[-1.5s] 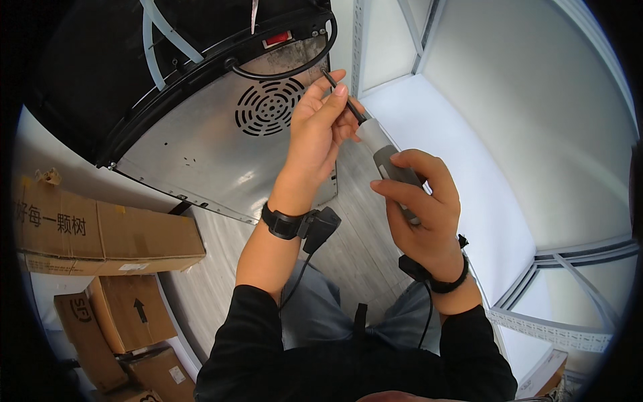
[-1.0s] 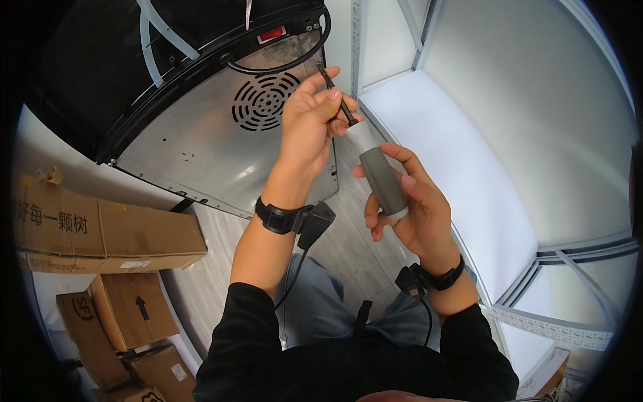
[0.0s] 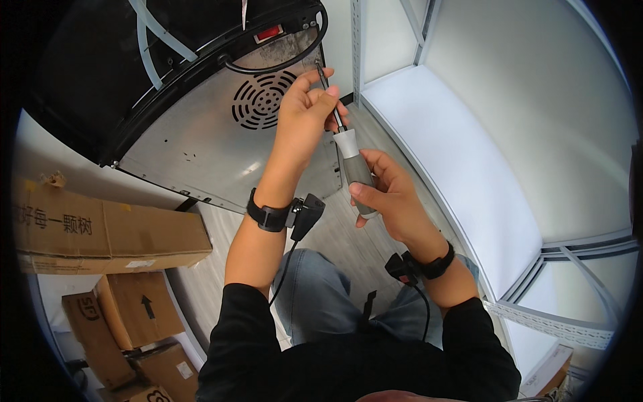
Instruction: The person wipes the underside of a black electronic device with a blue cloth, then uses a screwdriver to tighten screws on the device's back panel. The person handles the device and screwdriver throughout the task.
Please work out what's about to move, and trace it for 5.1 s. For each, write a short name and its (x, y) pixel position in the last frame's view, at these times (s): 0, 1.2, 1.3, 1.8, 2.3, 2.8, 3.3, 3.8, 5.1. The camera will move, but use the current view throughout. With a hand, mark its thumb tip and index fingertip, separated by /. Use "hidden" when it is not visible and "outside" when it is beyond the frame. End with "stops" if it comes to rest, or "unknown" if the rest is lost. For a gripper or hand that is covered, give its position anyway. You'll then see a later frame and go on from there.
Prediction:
gray-handled screwdriver: (348, 144) (343, 146) (342, 145) (342, 148) (356, 160) (444, 185) (500, 200) (515, 202) (429, 138)
small metal screw: (316, 62) (317, 61) (317, 62) (317, 63) (350, 75) (500, 142) (521, 171) (504, 182) (499, 187)
left hand: (337, 86)/(332, 74) (328, 86)/(326, 75) (325, 87)/(326, 75) (320, 90)/(323, 74) (317, 85)/(329, 78) (416, 117)/(424, 117) (480, 156)/(481, 155) (488, 180)/(487, 180) (404, 115)/(414, 127)
right hand: (352, 186)/(352, 156) (367, 176)/(342, 160) (363, 179)/(343, 160) (352, 193)/(344, 170) (372, 201)/(358, 180) (457, 212)/(442, 199) (508, 216)/(497, 210) (517, 211)/(511, 212) (447, 160)/(433, 159)

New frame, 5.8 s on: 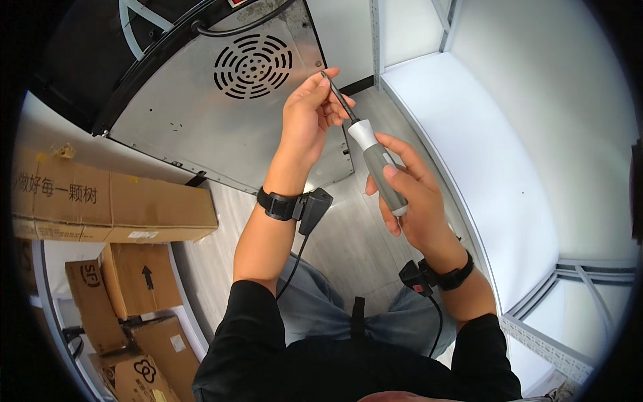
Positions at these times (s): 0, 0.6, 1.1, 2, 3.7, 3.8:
gray-handled screwdriver: (365, 137) (361, 133) (356, 127) (347, 138) (341, 142) (342, 142)
left hand: (321, 78)/(340, 73) (322, 73)/(340, 68) (319, 71)/(337, 66) (331, 84)/(335, 77) (333, 90)/(330, 75) (333, 90)/(330, 75)
right hand: (389, 166)/(376, 142) (383, 161)/(370, 137) (382, 151)/(367, 133) (350, 171)/(356, 143) (351, 172)/(338, 155) (352, 172)/(338, 155)

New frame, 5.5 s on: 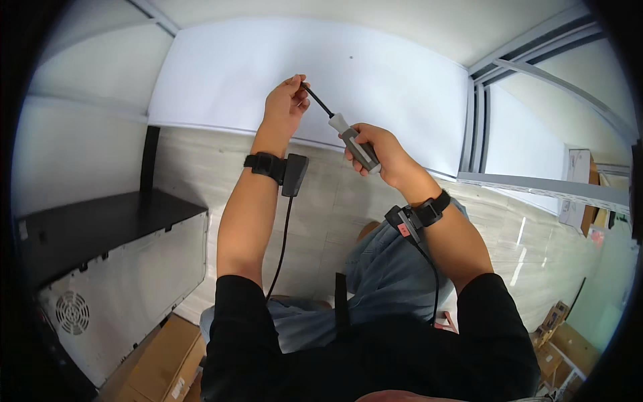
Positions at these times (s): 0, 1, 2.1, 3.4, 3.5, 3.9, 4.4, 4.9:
gray-handled screwdriver: (341, 125) (375, 106) (165, 258) (148, 264) stops
small metal screw: (302, 83) (350, 57) (296, 103) stops
left hand: (298, 76)/(305, 78) (341, 69)/(338, 65) (119, 245)/(121, 229) (113, 248)/(113, 234) (114, 247)/(113, 234) stops
right hand: (361, 134)/(346, 138) (386, 116)/(377, 121) (178, 269)/(172, 259) (164, 290)/(158, 260) (161, 291)/(156, 262) (163, 286)/(154, 257) (157, 285)/(154, 269) (162, 289)/(157, 270)

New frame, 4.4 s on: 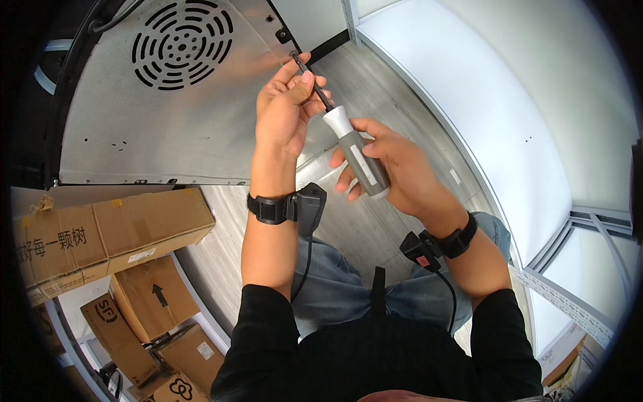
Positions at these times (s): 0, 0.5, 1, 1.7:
right hand: (360, 146)/(341, 129) (350, 155)/(337, 134) (336, 170)/(333, 143) (354, 160)/(342, 144)

